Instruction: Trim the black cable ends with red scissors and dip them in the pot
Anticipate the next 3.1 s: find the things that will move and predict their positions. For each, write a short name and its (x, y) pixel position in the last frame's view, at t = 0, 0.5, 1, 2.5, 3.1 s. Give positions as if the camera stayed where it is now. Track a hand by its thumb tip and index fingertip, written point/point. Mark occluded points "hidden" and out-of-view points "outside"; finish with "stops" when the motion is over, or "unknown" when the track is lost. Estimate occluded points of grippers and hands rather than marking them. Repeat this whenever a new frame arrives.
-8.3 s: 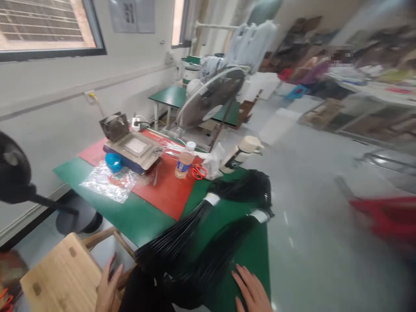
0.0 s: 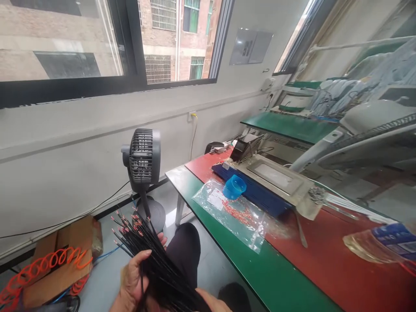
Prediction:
bundle of black cables: (162, 273) (169, 270) (163, 268) (178, 243) (192, 242)
left hand: (151, 252)/(156, 233) (158, 248)/(165, 234) (151, 250)/(158, 234) (179, 221)/(182, 220) (203, 229)/(199, 229)

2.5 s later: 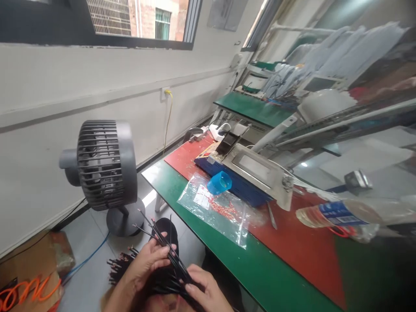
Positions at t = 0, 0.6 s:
bundle of black cables: (170, 273) (187, 267)
left hand: (169, 245)/(170, 235) (199, 253)/(193, 248)
right hand: (187, 284)/(181, 291) (199, 289)/(195, 291)

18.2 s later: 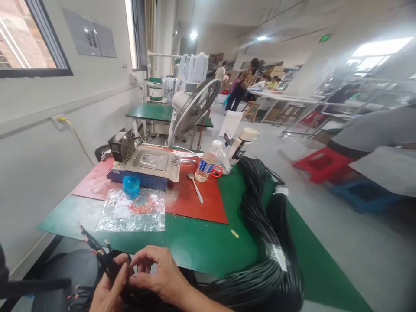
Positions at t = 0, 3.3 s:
red scissors: (216, 172) (234, 203)
right hand: (125, 285)/(127, 271) (225, 199)/(230, 203)

